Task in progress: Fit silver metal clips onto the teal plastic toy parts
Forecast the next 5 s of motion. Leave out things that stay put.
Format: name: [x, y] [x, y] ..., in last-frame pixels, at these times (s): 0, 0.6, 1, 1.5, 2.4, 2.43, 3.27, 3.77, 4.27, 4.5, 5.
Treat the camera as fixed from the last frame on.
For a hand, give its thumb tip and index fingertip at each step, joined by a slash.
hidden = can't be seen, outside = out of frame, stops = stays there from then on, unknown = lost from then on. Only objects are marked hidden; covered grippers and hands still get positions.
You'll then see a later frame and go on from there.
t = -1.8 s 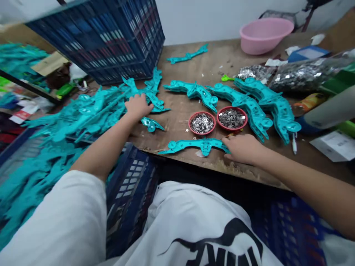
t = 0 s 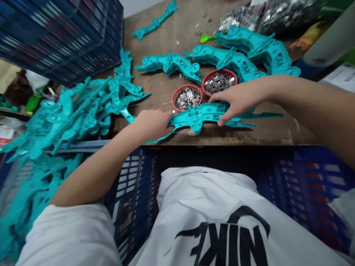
teal plastic toy part: [195, 118] [201, 124] [202, 125] [200, 128] [199, 128] [199, 128] [194, 120] stops
small dark metal spring: hidden hidden hidden hidden [221, 89] [222, 87] [215, 108] [215, 111] [213, 113] stops
left hand: [171, 127]/[169, 119] [183, 130]/[180, 126] [184, 128]/[179, 128] [182, 131]/[181, 125] [179, 133]/[176, 131] [180, 133]/[175, 131] [178, 130]/[170, 127] [179, 131]/[170, 128] [185, 113]/[173, 114] [180, 101]/[181, 105] [183, 109]/[187, 108]
right hand: [205, 130]/[203, 117] [214, 102]/[214, 96] [224, 93]/[219, 94] [221, 95]/[222, 100] [221, 90]/[221, 92] [222, 88]/[222, 90] [211, 111]/[214, 110] [213, 112]/[214, 114] stops

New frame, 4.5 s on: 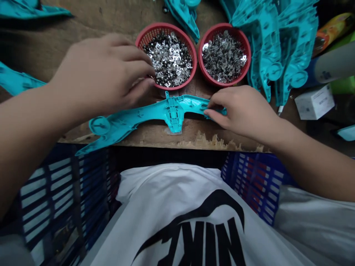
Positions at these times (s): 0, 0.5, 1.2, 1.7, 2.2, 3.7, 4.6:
left hand: [155, 77]/[152, 75] [159, 90]/[161, 82] [160, 88]/[163, 78] [157, 88]/[161, 71] [161, 91]/[164, 78] [165, 75]/[154, 66] [180, 123]/[163, 108]
right hand: [203, 111]/[204, 112] [206, 110]/[205, 109] [205, 112]/[203, 109] [205, 113]/[203, 109] [204, 113]/[202, 110] [206, 109]/[203, 106] [210, 101]/[211, 110]

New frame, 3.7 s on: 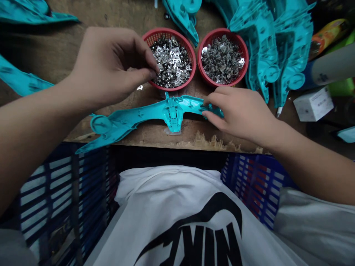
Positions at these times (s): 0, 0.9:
left hand: [164, 76]/[155, 68] [179, 123]/[163, 108]
right hand: [205, 110]/[202, 107] [208, 102]/[209, 111]

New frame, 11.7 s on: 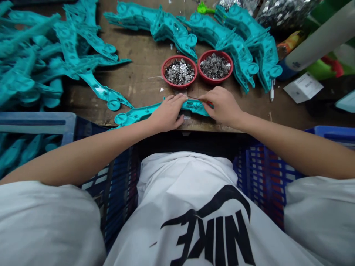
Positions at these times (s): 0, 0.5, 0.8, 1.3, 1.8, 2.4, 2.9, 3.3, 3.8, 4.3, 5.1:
small orange-handled screwdriver: [200, 99] [204, 91] [204, 106] [205, 110] [204, 107] [204, 106] [198, 107] [209, 93] hidden hidden [212, 97]
left hand: [181, 116]/[188, 100] [186, 122]/[193, 110] [186, 122]/[193, 111] [187, 122]/[193, 112] [186, 123]/[193, 112] [185, 122]/[192, 103] [186, 124]/[193, 108] [187, 122]/[194, 105] [191, 127]/[194, 107] [192, 125]/[194, 105] [188, 122]/[192, 105]
right hand: [202, 103]/[194, 102] [201, 95]/[195, 91] [207, 107]/[200, 108] [208, 109]/[204, 114] [208, 107]/[201, 110] [208, 105]/[204, 112] [202, 109]/[197, 114] [207, 93]/[199, 96] [204, 113]/[195, 113] [206, 115]/[198, 113] [211, 102]/[201, 92]

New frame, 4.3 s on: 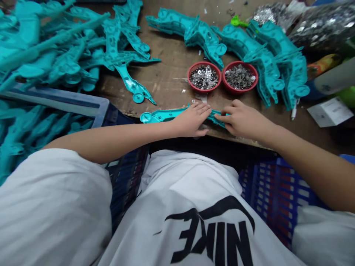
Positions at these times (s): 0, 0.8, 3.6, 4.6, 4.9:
teal plastic toy part: [199, 115] [198, 114] [204, 109] hidden hidden
teal plastic toy part: [118, 63] [118, 63] hidden [201, 107] [202, 109]
right hand: [223, 122]/[214, 118] [229, 110]/[220, 99] [227, 102]/[222, 97] [223, 119]/[232, 107] [226, 125]/[230, 109]

